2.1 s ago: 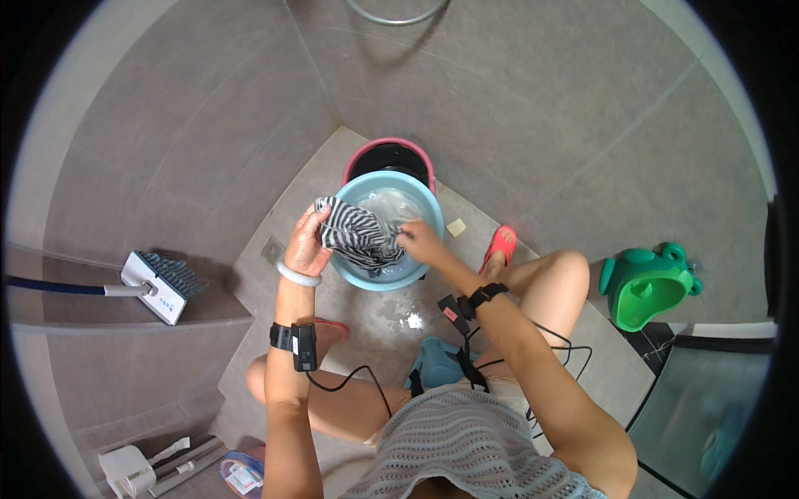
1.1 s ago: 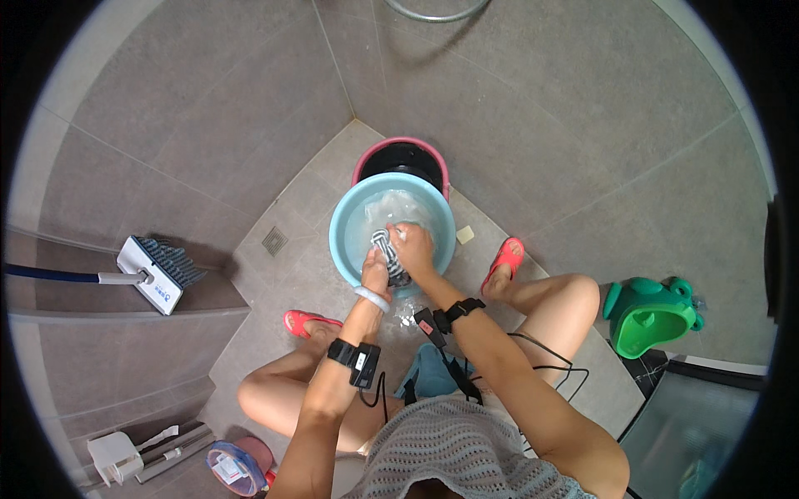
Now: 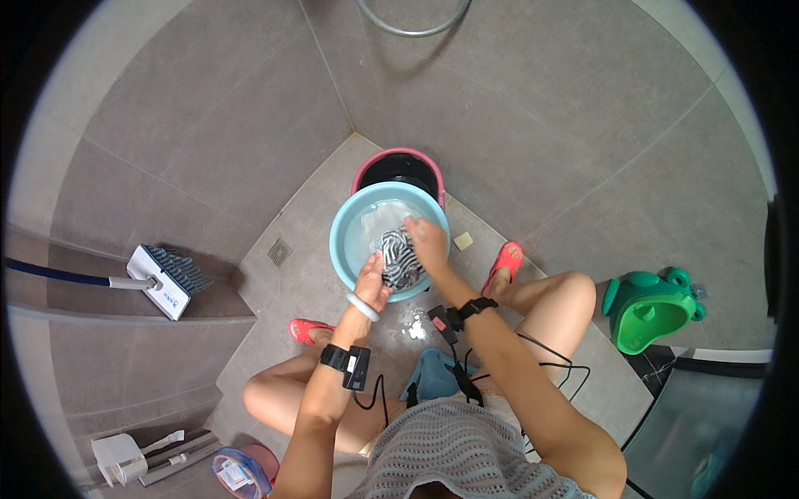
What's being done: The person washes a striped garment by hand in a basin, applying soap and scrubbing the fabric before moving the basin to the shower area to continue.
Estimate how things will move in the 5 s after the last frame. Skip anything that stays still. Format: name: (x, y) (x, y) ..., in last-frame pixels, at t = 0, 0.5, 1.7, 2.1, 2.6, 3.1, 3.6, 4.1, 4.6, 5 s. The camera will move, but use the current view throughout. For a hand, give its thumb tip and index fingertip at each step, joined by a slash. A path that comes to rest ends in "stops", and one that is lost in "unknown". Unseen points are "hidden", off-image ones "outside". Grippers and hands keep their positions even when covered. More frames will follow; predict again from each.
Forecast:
black-and-white striped garment: (398, 257) (387, 235) (377, 255) (365, 248) (378, 251) (381, 279) (379, 261) (389, 277) (371, 270) (383, 259)
left hand: (377, 254)/(387, 249) (329, 238)/(335, 237) (344, 240)/(351, 234) (351, 237)/(357, 228) (333, 243)/(341, 239) (373, 252)/(387, 249) (372, 250)/(387, 249) (373, 251)/(390, 249) (336, 244)/(341, 238) (353, 256)/(364, 250)
right hand: (404, 222)/(412, 233) (413, 200)/(403, 209) (393, 248)/(392, 249) (380, 257)/(377, 247) (419, 215)/(407, 216) (365, 245)/(371, 250) (355, 258)/(368, 266) (371, 246)/(381, 252) (404, 267)/(407, 253) (389, 233)/(381, 241)

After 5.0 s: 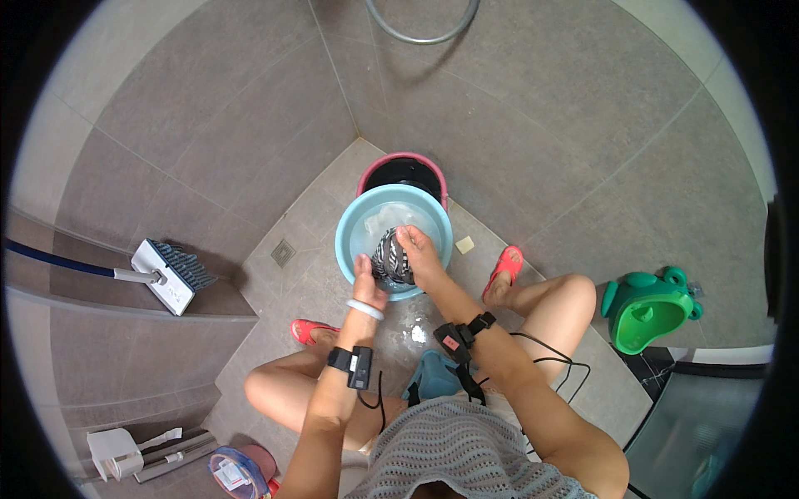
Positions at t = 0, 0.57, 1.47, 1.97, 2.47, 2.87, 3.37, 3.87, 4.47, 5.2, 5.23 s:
left hand: (362, 254)/(373, 249) (383, 260)/(391, 248) (369, 264)/(380, 267) (380, 258)/(389, 250) (390, 264)/(397, 253) (387, 264)/(396, 257) (364, 244)/(384, 238) (368, 263)/(372, 259) (378, 261)/(388, 254) (370, 253)/(377, 244) (369, 252)/(377, 244)
right hand: (399, 231)/(391, 239) (382, 256)/(390, 259) (397, 232)/(400, 239) (380, 249)/(390, 251) (381, 252)/(392, 254) (393, 247)/(399, 248) (391, 268)/(399, 251) (403, 239)/(403, 240) (379, 265)/(384, 264) (405, 274)/(413, 276) (405, 275)/(413, 276)

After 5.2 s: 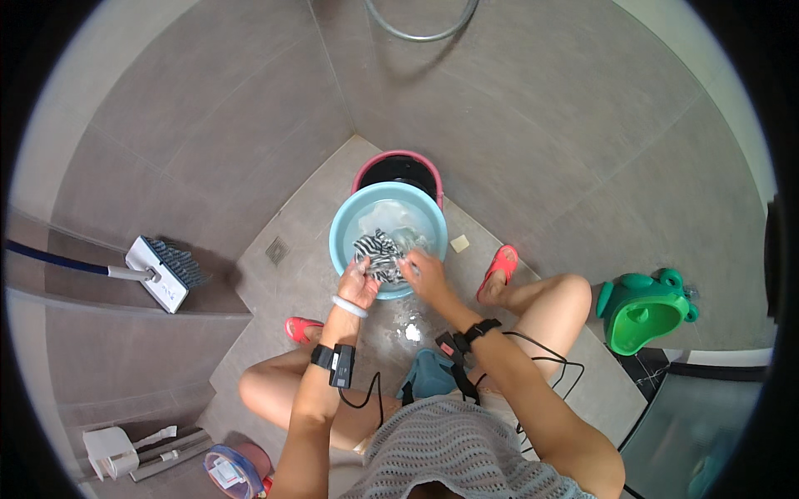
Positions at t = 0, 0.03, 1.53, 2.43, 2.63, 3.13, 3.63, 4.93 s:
left hand: (365, 249)/(372, 240) (365, 249)/(372, 240) (344, 249)/(344, 244) (384, 264)/(388, 248) (385, 261)/(393, 250) (378, 259)/(385, 248) (377, 256)/(389, 250) (379, 257)/(390, 253)
right hand: (401, 272)/(408, 273) (400, 272)/(408, 273) (406, 235)/(403, 237) (383, 247)/(393, 250) (383, 250)/(390, 252) (381, 246)/(390, 251) (379, 249)/(388, 253) (368, 280)/(378, 278)

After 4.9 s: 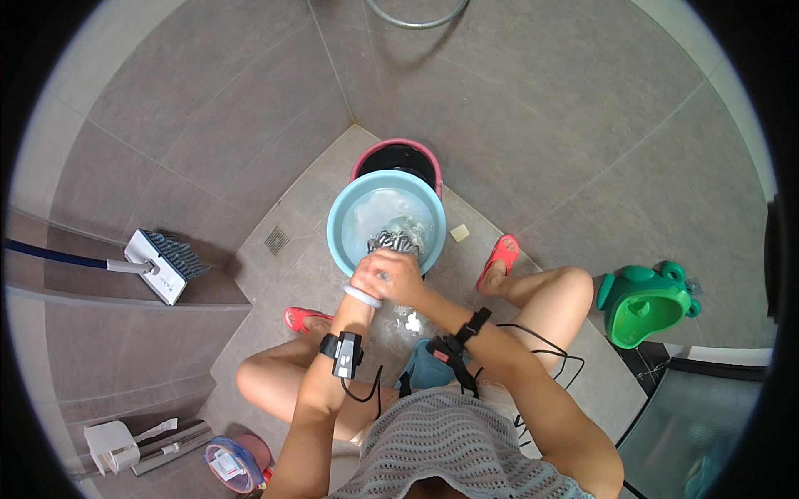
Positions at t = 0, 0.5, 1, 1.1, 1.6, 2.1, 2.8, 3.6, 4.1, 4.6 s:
left hand: (379, 247)/(391, 243) (386, 252)/(397, 245) (368, 240)/(388, 235) (362, 235)/(386, 231) (357, 239)/(369, 236) (372, 246)/(385, 241) (377, 252)/(383, 241) (357, 243)/(371, 239) (369, 244)/(363, 223) (365, 247)/(387, 245)
right hand: (368, 270)/(378, 267) (392, 234)/(402, 245) (406, 249)/(415, 258) (403, 259)/(415, 266) (396, 246)/(402, 240) (364, 264)/(375, 261) (369, 250)/(380, 249) (419, 228)/(422, 233) (399, 269)/(395, 256) (359, 271)/(368, 269)

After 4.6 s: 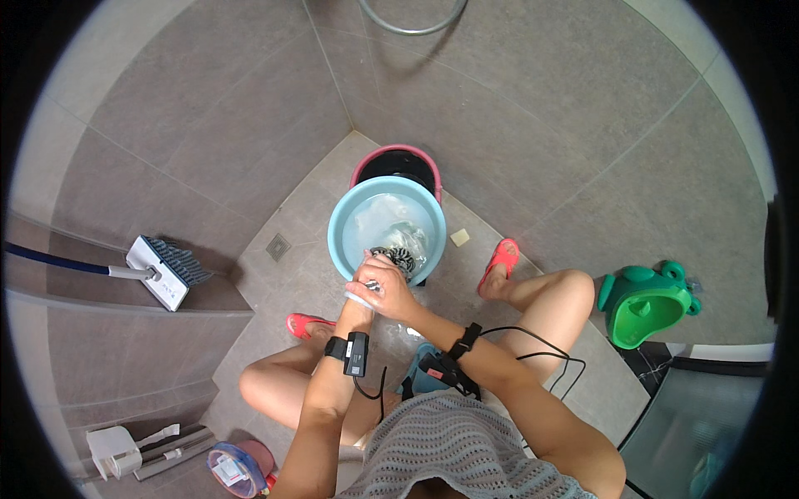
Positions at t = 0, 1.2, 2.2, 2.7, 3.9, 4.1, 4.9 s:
black-and-white striped garment: (393, 261) (396, 272) (390, 261) (392, 258) (401, 245) (400, 246) (396, 258)
left hand: (367, 253)/(389, 250) (374, 247)/(390, 249) (378, 256)/(391, 251) (383, 264)/(389, 249) (372, 256)/(385, 249) (383, 260)/(385, 245) (388, 265)/(389, 246)
right hand: (362, 276)/(371, 275) (392, 240)/(403, 248) (381, 253)/(385, 256) (404, 239)/(409, 244) (376, 255)/(387, 260) (378, 252)/(386, 255) (386, 250)/(395, 256)

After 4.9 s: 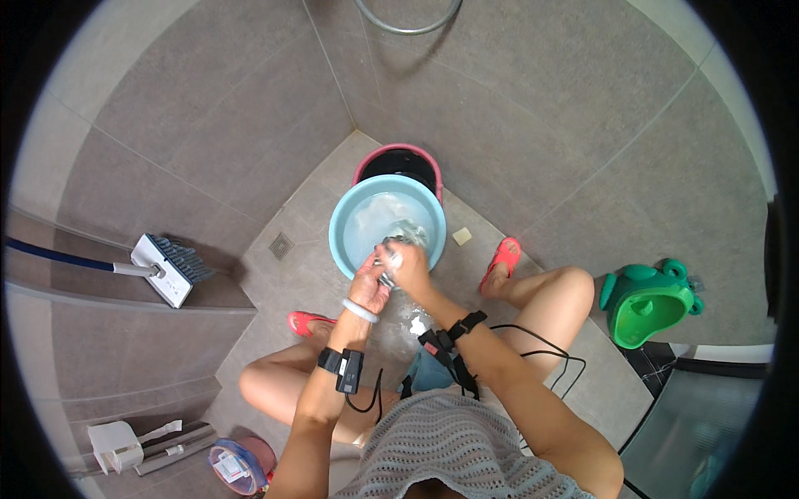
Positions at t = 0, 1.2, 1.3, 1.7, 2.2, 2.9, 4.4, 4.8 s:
black-and-white striped garment: (392, 256) (388, 258) (383, 265) (373, 254) (370, 266) (371, 263) (387, 258) (379, 258)
left hand: (384, 263)/(385, 244) (333, 246)/(334, 237) (329, 245)/(329, 235) (309, 239)/(312, 226) (359, 254)/(374, 252) (361, 247)/(375, 244) (361, 240)/(385, 236) (379, 250)/(390, 245)
right hand: (382, 247)/(391, 254) (423, 238)/(424, 224) (413, 252)/(423, 222) (412, 269)/(420, 258) (357, 264)/(364, 263) (364, 254)/(379, 259) (399, 249)/(394, 229) (369, 252)/(378, 248)

